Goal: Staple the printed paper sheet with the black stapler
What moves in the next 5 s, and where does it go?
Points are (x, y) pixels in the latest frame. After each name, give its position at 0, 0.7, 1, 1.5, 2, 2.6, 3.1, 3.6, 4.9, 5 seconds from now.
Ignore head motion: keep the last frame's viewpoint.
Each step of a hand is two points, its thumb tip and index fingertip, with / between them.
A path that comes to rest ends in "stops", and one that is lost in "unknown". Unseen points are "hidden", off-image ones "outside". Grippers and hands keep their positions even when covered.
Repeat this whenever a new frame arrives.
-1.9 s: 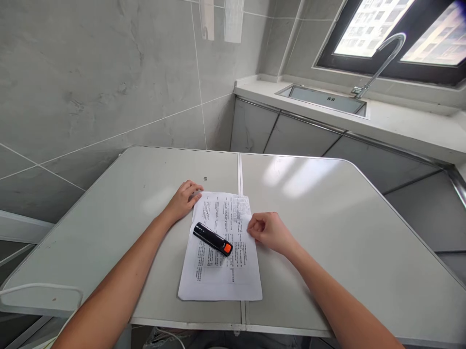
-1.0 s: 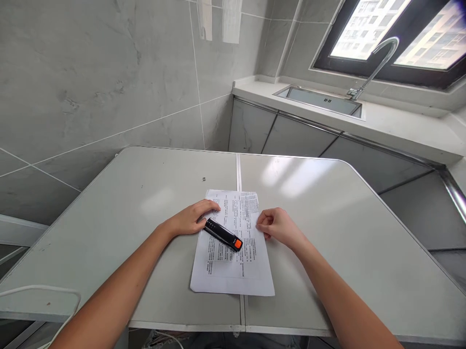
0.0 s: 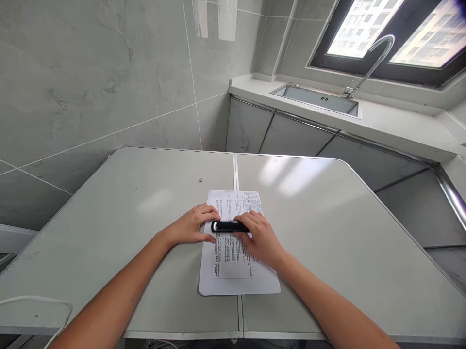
black stapler with orange button: (232, 227) (233, 225) (232, 226) (237, 223) (220, 228) (234, 227) (238, 229) stops
left hand: (217, 243)/(221, 225) (217, 234)/(212, 225) (216, 234)/(210, 225) (192, 201)/(207, 196) (198, 196)/(215, 201) (192, 197)/(193, 200) (190, 200)/(195, 203) (194, 201)/(198, 205) (194, 199)/(199, 195) (191, 194)/(200, 186)
right hand: (237, 230)/(234, 225) (255, 219)/(266, 237) (252, 222)/(264, 238) (239, 225)/(236, 217) (227, 240)/(214, 241) (238, 231)/(236, 225) (211, 223)/(195, 228) (210, 218)/(200, 227) (268, 196)/(268, 188) (266, 201)/(265, 192)

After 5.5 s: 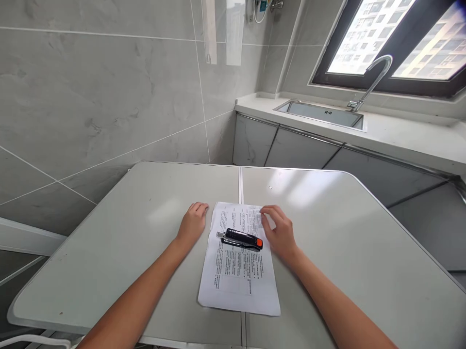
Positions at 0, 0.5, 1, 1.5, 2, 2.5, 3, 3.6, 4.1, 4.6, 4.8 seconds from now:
black stapler with orange button: (242, 239) (241, 230) (242, 232) (242, 232) (242, 232) (242, 232) (242, 232) (242, 245) (277, 210) (273, 221) (272, 221)
small strip of staples: (211, 201) (217, 213) (228, 226) (226, 229) (225, 225) hidden hidden hidden hidden hidden hidden
left hand: (208, 212)/(213, 209) (218, 219)/(222, 211) (229, 230)/(231, 228) (229, 231)/(231, 231) (226, 226)/(227, 221) (227, 230)/(232, 228) (226, 232)/(231, 229) (229, 241)/(226, 244) (230, 245)/(237, 226) (228, 239)/(233, 222) unknown
right hand: (265, 218)/(259, 215) (242, 235)/(240, 225) (242, 234)/(239, 228) (242, 235)/(239, 227) (242, 234)/(240, 227) (242, 234)/(239, 227) (242, 234)/(239, 227) (240, 248)/(234, 240) (272, 212)/(275, 205) (269, 229)/(264, 217) (267, 226)/(259, 215)

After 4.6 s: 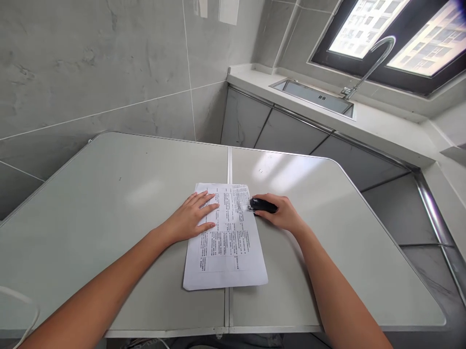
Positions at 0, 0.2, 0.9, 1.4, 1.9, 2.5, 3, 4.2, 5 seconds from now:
black stapler with orange button: (264, 206) (262, 206) (258, 207) (256, 207) (252, 209) (252, 198) (242, 219) (191, 241) (191, 241)
printed paper sheet: (224, 234) (224, 234) (222, 234) (222, 234) (220, 234) (219, 236) (247, 240) (270, 240) (273, 240)
right hand: (258, 212)/(253, 200) (256, 210)/(248, 199) (253, 209)/(245, 202) (252, 210)/(244, 204) (252, 211)/(244, 211) (256, 208)/(253, 194) (249, 225)/(242, 214) (285, 193)/(289, 199) (280, 192)/(277, 193)

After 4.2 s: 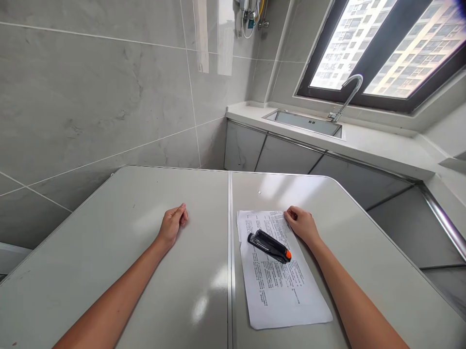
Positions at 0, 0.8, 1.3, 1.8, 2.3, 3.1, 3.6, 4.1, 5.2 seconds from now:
printed paper sheet: (275, 265) (276, 264) (262, 285) (205, 292) (190, 283) (190, 283) (190, 283) (190, 283) (192, 276)
left hand: (185, 205)/(185, 221) (187, 206)/(187, 222) (188, 206)/(189, 222) (172, 201)/(173, 216) (172, 200)/(175, 214) (172, 200)/(174, 215) (177, 202)/(176, 217) (180, 202)/(179, 217) (196, 216)/(197, 217)
right hand: (285, 213)/(290, 219) (278, 213)/(276, 213) (240, 247)/(226, 235) (194, 247)/(185, 234) (249, 198)/(244, 193) (196, 199)/(189, 203) (239, 205)/(238, 206) (284, 214)/(283, 214) (219, 258)/(215, 260)

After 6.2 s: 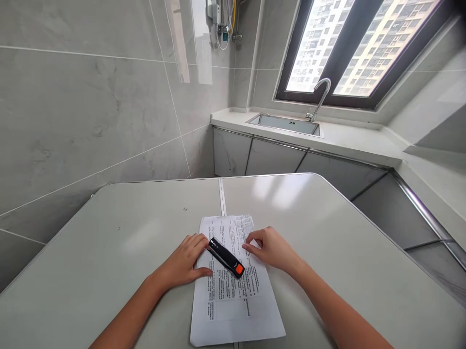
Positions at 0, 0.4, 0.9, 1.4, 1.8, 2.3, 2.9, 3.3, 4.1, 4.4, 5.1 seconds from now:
black stapler with orange button: (225, 258) (223, 256) (225, 255) (226, 255) (227, 254) (231, 249) (225, 251) (230, 251) (226, 253) (227, 253) (232, 254)
left hand: (213, 270)/(210, 252) (212, 264)/(213, 245) (211, 262)/(206, 254) (212, 264)/(205, 254) (211, 264)/(205, 254) (211, 260)/(209, 232) (201, 235)/(209, 234) (191, 228)/(193, 225) (217, 277)/(228, 262) (222, 291)/(229, 265) (194, 227)/(196, 211)
right hand: (246, 244)/(249, 250) (228, 267)/(222, 256) (237, 250)/(242, 262) (245, 255)/(248, 267) (243, 252)/(240, 253) (232, 254)/(224, 243) (225, 260)/(214, 261) (231, 258)/(224, 245) (224, 280)/(209, 286) (230, 280)/(217, 285) (266, 207)/(261, 207)

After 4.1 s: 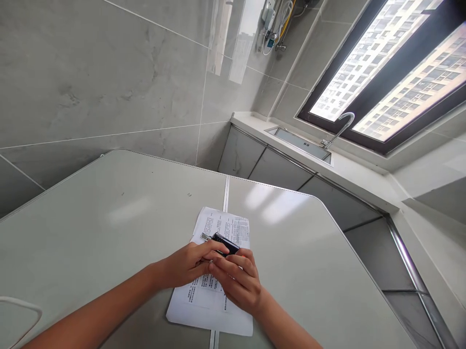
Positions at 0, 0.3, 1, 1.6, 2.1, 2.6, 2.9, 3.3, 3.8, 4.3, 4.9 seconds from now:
printed paper sheet: (217, 268) (217, 268) (217, 268) (217, 268) (218, 267) (227, 265) stops
small strip of staples: (189, 194) (189, 194) (191, 201) (193, 206) (199, 219) (206, 236) (207, 235) (207, 237) hidden hidden hidden
left hand: (215, 265)/(227, 254) (218, 279)/(227, 257) (195, 214)/(199, 199) (189, 212)/(196, 210) (194, 215)/(200, 215) (203, 231)/(209, 236) (204, 233)/(213, 230) (211, 241)/(211, 239) (212, 244)/(212, 241) (211, 245)/(215, 239) (201, 245)/(206, 253)
right hand: (219, 269)/(208, 270) (225, 270)/(216, 272) (266, 215)/(261, 213) (266, 221)/(262, 220) (248, 236)/(244, 232) (228, 255)/(227, 246) (229, 255)/(228, 247) (230, 255)/(228, 247) (230, 255)/(229, 248) (230, 255)/(230, 248) (230, 259)/(226, 245)

